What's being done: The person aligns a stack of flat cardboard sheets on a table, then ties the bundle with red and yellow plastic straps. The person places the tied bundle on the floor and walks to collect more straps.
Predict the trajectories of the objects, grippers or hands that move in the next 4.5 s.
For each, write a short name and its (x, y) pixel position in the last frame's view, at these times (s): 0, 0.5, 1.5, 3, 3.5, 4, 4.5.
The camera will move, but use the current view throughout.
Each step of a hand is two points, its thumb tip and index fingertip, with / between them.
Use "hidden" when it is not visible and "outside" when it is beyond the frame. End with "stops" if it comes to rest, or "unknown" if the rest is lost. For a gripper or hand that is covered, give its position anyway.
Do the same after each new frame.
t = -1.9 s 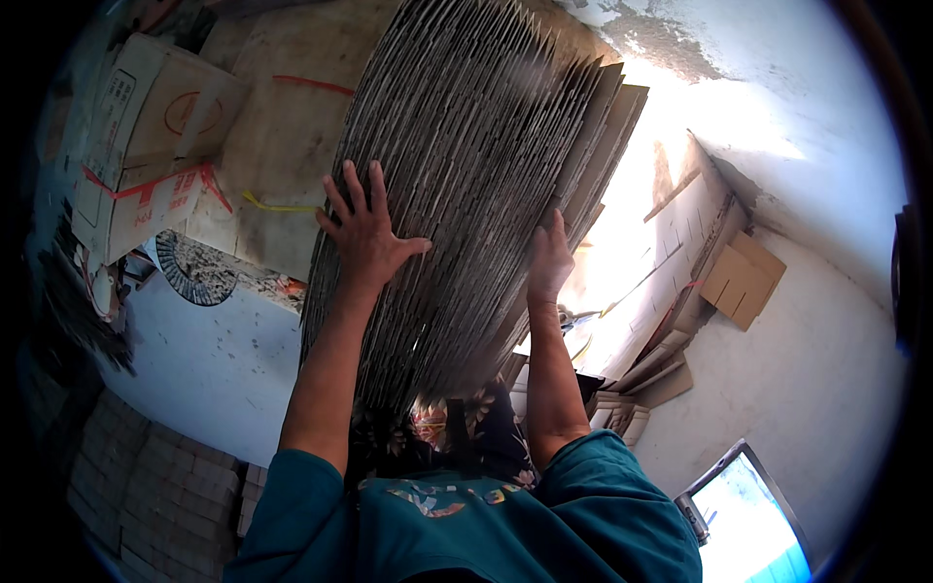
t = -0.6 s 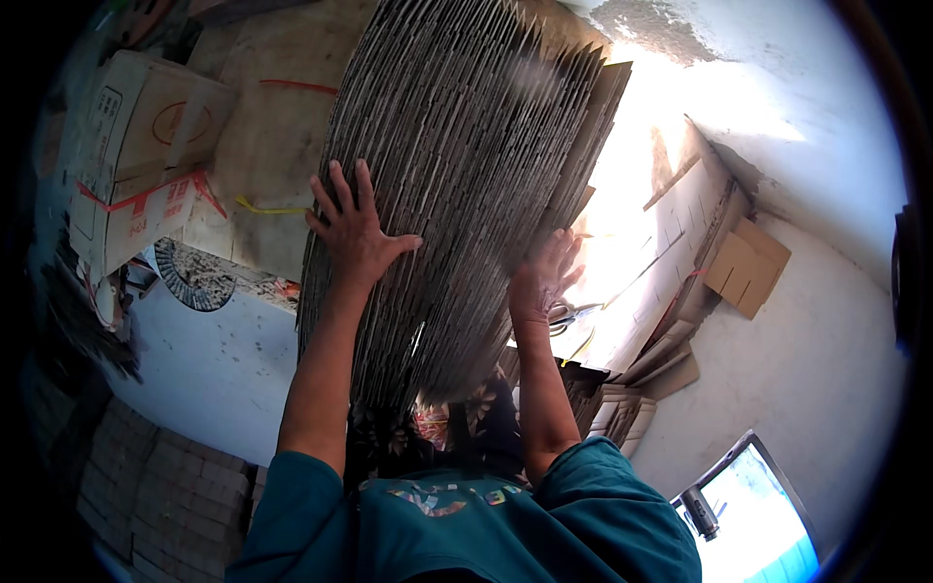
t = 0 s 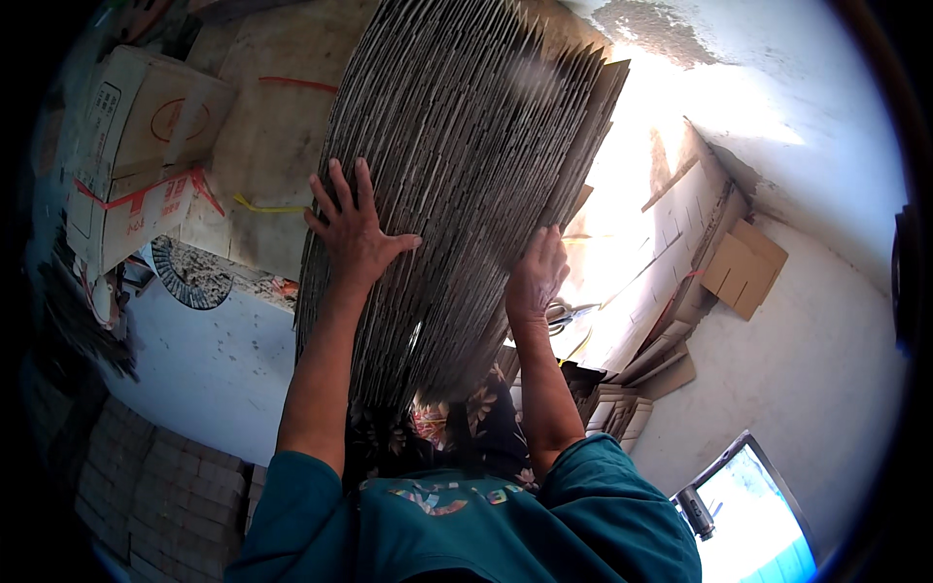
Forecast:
right hand: (531, 256)/(546, 229) (533, 260)/(563, 235) (523, 273)/(556, 245) (531, 246)/(556, 217) (546, 260)/(580, 242) (520, 248)/(545, 219) (521, 248)/(532, 219)

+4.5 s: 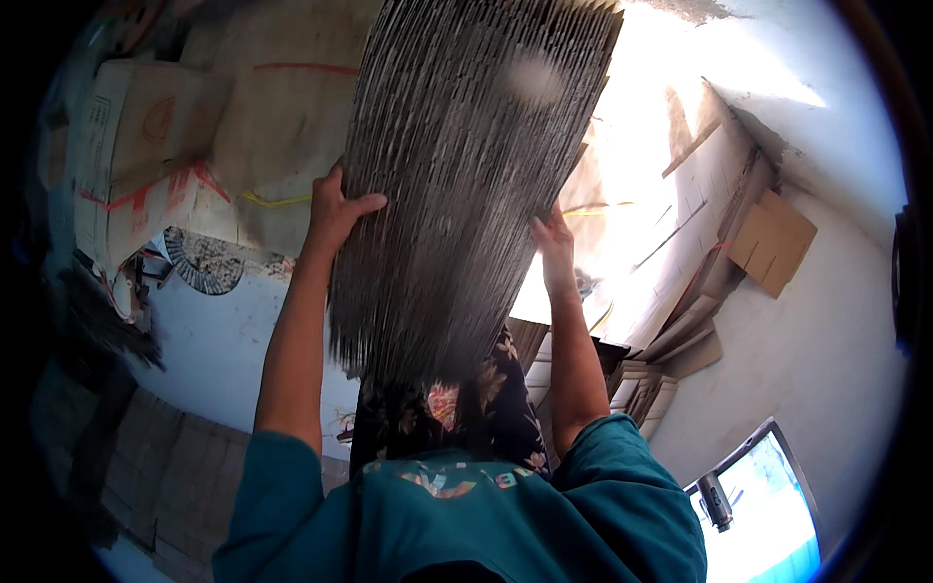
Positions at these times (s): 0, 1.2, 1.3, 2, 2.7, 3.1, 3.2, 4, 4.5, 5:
large stack of flat cardboard sheets: (461, 182) (458, 169) (459, 166) (495, 112) (492, 130) (489, 142) (486, 149) (442, 221) (441, 236) (449, 220)
left hand: (376, 197)/(355, 162) (338, 159)/(361, 162) (345, 159)/(367, 166) (372, 51)/(390, 60) (404, 134)/(394, 100) (423, 98)/(417, 74) (409, 117)/(404, 88) (387, 159)/(377, 130) (403, 162)/(380, 121) (401, 171)/(369, 117)
right hand: (532, 220)/(544, 189) (545, 209)/(527, 203) (540, 211)/(524, 206) (610, 137)/(582, 128) (583, 178)/(562, 159) (600, 137)/(575, 121) (589, 151)/(564, 131) (542, 175)/(529, 155) (547, 182)/(546, 169) (436, 171)/(476, 99)

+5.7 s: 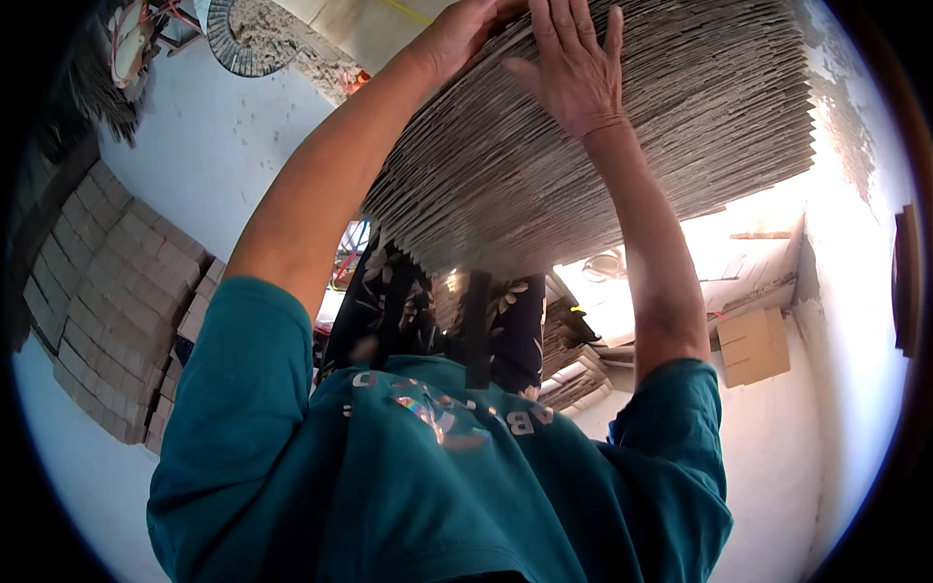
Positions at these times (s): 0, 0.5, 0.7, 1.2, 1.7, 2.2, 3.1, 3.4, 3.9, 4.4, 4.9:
large stack of flat cardboard sheets: (590, 146) (573, 138) (567, 131) (570, 138) (565, 140) (586, 135) (650, 103) (636, 108) (629, 112) (648, 114) (644, 107)
left hand: outside/(544, 2) (416, 53)/(439, 43) (282, 187)/(306, 174) (330, 213)/(359, 205) (335, 198)/(375, 174) (312, 148)/(305, 126) (569, 34)/outside (564, 70)/outside (553, 67)/outside (573, 59)/outside (568, 52)/outside
right hand: (512, 67)/outside (515, 46)/(538, 4) (526, 40)/(541, 5) (527, 47)/(541, 3) (530, 55)/(549, 7) (533, 67)/(554, 22) (481, 138)/(501, 65) (598, 4)/outside (617, 30)/(681, 4) (740, 140)/(768, 151) (780, 163)/(783, 178)

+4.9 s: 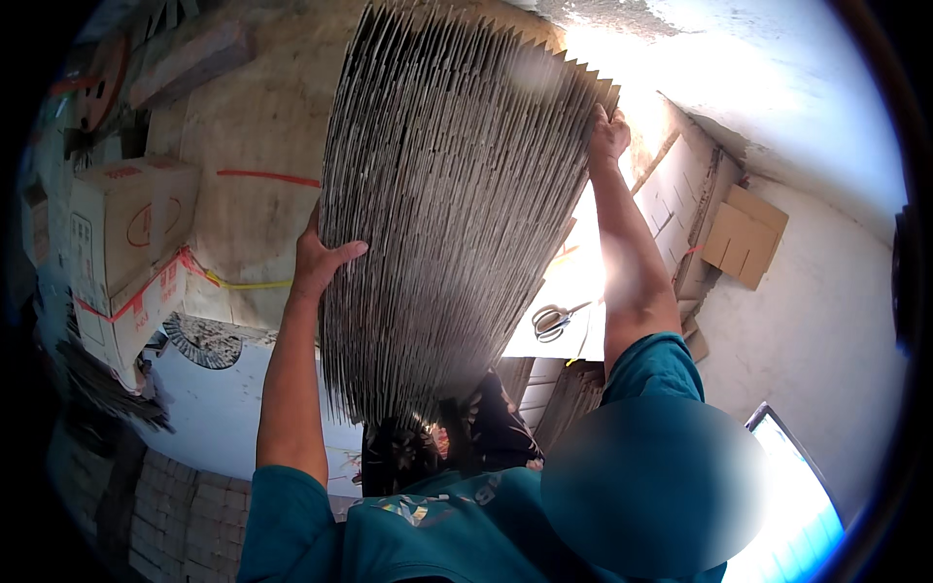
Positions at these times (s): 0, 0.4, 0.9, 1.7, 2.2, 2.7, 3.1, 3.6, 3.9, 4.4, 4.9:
right hand: (596, 106)/(615, 110) (594, 101)/(595, 99) (585, 95)/(592, 92) (558, 84)/(573, 79) (541, 75)/(549, 73) (520, 69)/(540, 77) (534, 70)/(519, 34) (527, 72)/(501, 52) (519, 61)/(480, 40) (524, 76)/(505, 54) (508, 59)/(463, 41)

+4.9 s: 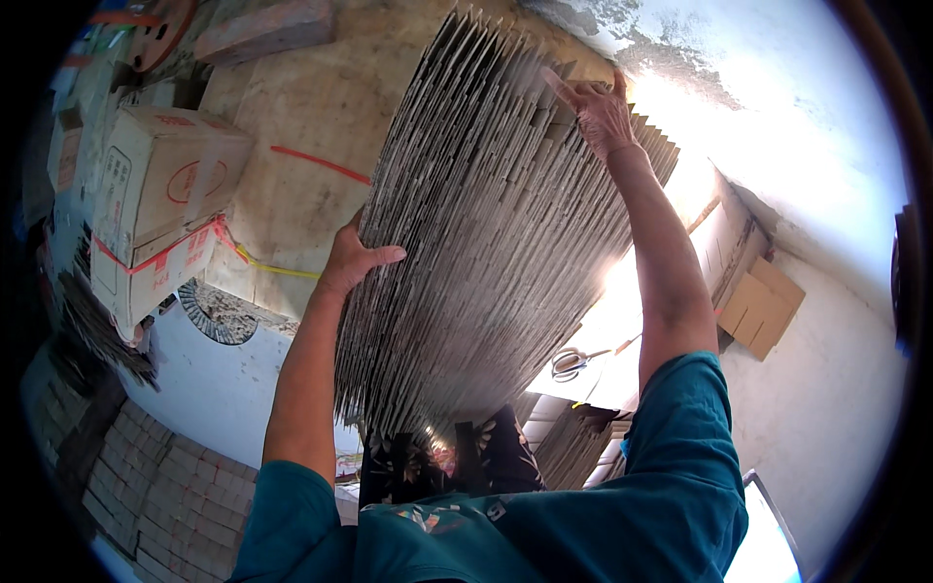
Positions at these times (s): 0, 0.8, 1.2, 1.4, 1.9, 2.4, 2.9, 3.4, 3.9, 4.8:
large stack of flat cardboard sheets: (491, 229) (484, 231) (483, 231) (481, 231) (506, 250) (508, 256) (485, 251) (479, 264) (477, 265) (476, 273)
thin batch of flat cardboard sheets: hidden hidden hidden hidden (399, 186) (382, 201) (361, 216) (363, 228) (282, 238) hidden
left hand: (400, 253)/(388, 208) (401, 253)/(387, 203) (402, 253)/(387, 200) (401, 254)/(386, 199) (400, 250)/(356, 196) (399, 240)/(353, 185) (390, 234)/(339, 181) (378, 245)/(344, 203) (304, 260)/(269, 232) (83, 308)/(36, 296)
right hand: (584, 104)/(546, 77) (569, 97)/(538, 66) (553, 86)/(493, 52) (553, 86)/(495, 54) (545, 90)/(531, 77) (547, 98)/(522, 72) (421, 269)/(422, 244) (426, 260)/(430, 252) (429, 259)/(434, 254) (430, 253)/(434, 248)

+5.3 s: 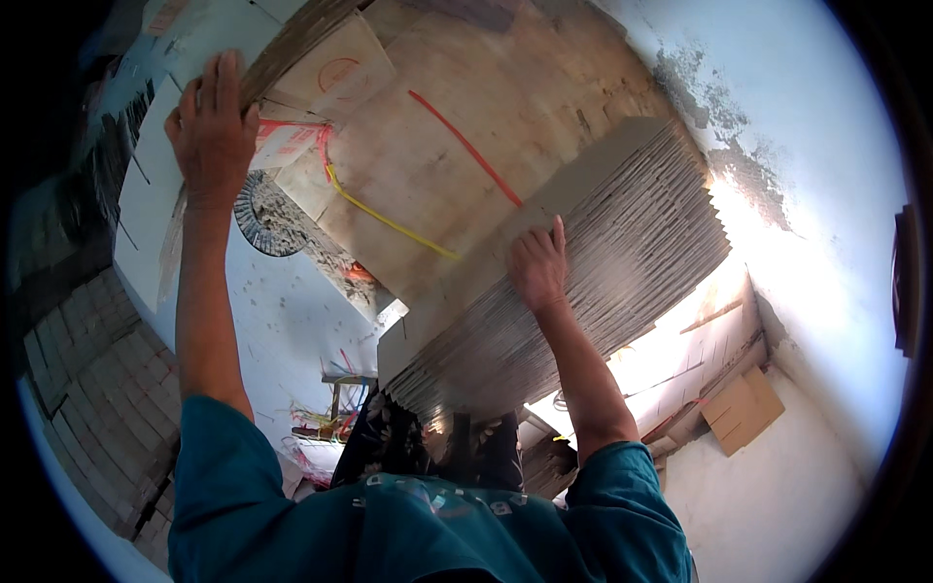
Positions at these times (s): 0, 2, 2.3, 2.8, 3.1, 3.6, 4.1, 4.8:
large stack of flat cardboard sheets: (561, 280) (588, 279) (601, 278) (612, 305) (592, 295) (598, 304) (605, 315) (606, 314)
thin batch of flat cardboard sheets: (211, 124) (310, 34) stops
red plastic strap: (466, 144) (620, 192) (661, 301) (676, 337) (669, 353) (663, 346) (641, 338) (660, 348)
left hand: (247, 107)/(232, 52) (573, 191)/(580, 197) (634, 298)/(637, 294) (631, 309)/(629, 307) (618, 318)/(614, 317) stops
right hand: (514, 253)/(516, 251) (505, 258)/(510, 262) (502, 247)/(505, 242) (588, 343)/(613, 344) (578, 329)/(586, 320) (574, 325)/(580, 315) (593, 313)/(610, 304) (613, 320)/(607, 327)

